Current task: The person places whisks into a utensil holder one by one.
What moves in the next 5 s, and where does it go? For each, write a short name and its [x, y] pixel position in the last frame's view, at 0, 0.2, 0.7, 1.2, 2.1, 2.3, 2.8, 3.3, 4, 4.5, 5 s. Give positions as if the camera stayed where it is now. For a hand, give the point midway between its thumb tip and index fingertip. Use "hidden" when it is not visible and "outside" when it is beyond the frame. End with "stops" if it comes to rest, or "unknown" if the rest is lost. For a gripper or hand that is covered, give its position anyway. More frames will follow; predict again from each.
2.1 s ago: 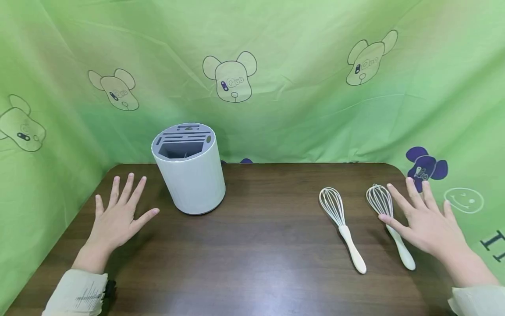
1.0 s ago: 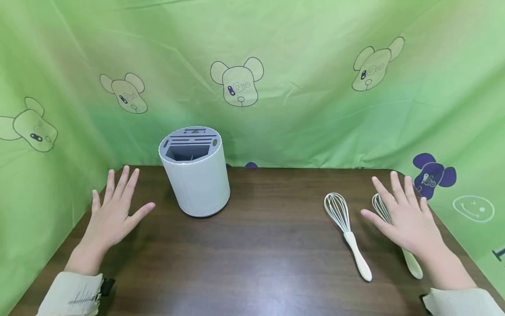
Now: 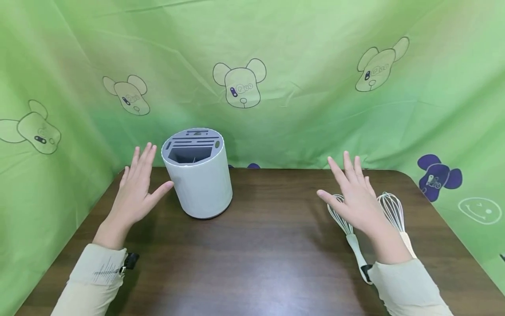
right hand: [337, 175] [326, 171] [295, 167] [266, 157] [226, 157] [226, 157] [227, 158] [227, 161] [228, 163] [231, 165] [233, 167]

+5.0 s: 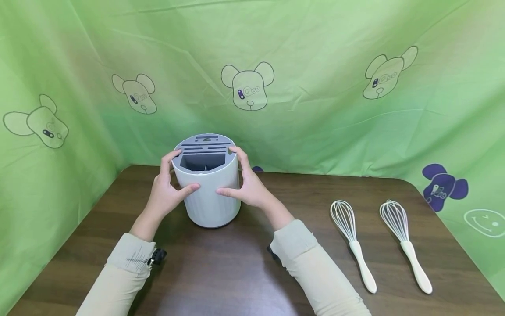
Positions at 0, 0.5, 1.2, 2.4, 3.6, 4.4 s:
white cylindrical utensil holder: [207, 181] [209, 183] [211, 186] [216, 192] [222, 197] [227, 201]
left hand: [203, 168] [204, 170] [206, 174] [211, 183] [217, 187] [222, 192]
right hand: [237, 169] [240, 172] [242, 175] [248, 182] [256, 187] [261, 192]

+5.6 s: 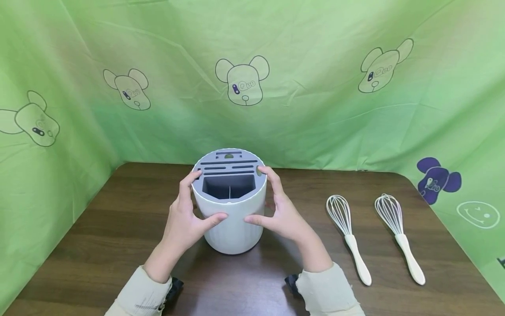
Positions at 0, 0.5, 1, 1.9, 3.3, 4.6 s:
white cylindrical utensil holder: [230, 201] [236, 203] [243, 204] [254, 208] [272, 216] [277, 219]
left hand: [226, 193] [233, 194] [240, 195] [252, 200] [271, 211] [281, 201]
right hand: [266, 193] [272, 195] [280, 196] [293, 201] [314, 211] [322, 213]

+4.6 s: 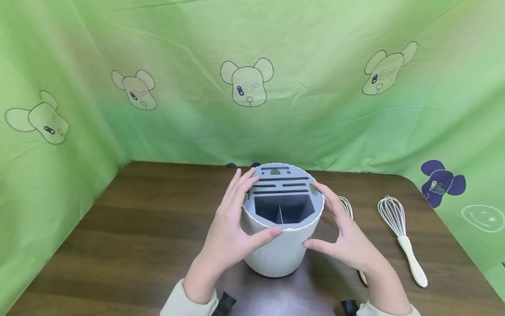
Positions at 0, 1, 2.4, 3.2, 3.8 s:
right hand: [324, 214] [331, 210] [361, 202] [357, 213] [360, 225]

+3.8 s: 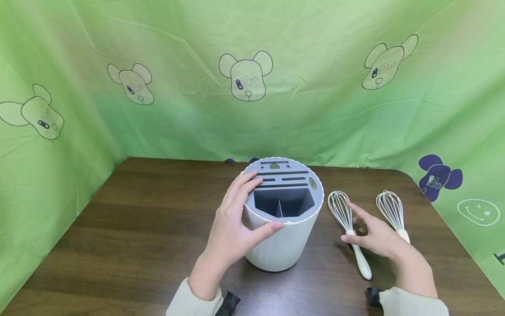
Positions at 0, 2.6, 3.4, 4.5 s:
white whisk: [350, 232] [357, 230] [358, 227] [358, 218]
right hand: [358, 219] [368, 237] [371, 234] [370, 225]

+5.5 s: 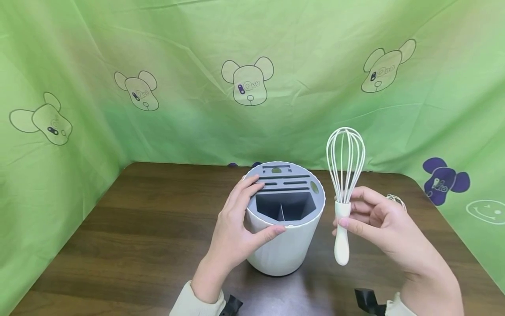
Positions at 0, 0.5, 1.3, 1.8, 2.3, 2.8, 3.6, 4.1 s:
white whisk: [342, 204] [338, 192] [322, 170] [302, 159] [288, 163] [277, 176] [268, 200] [266, 210]
right hand: [353, 214] [346, 203] [327, 180] [307, 168] [294, 170] [284, 181] [277, 203] [275, 202]

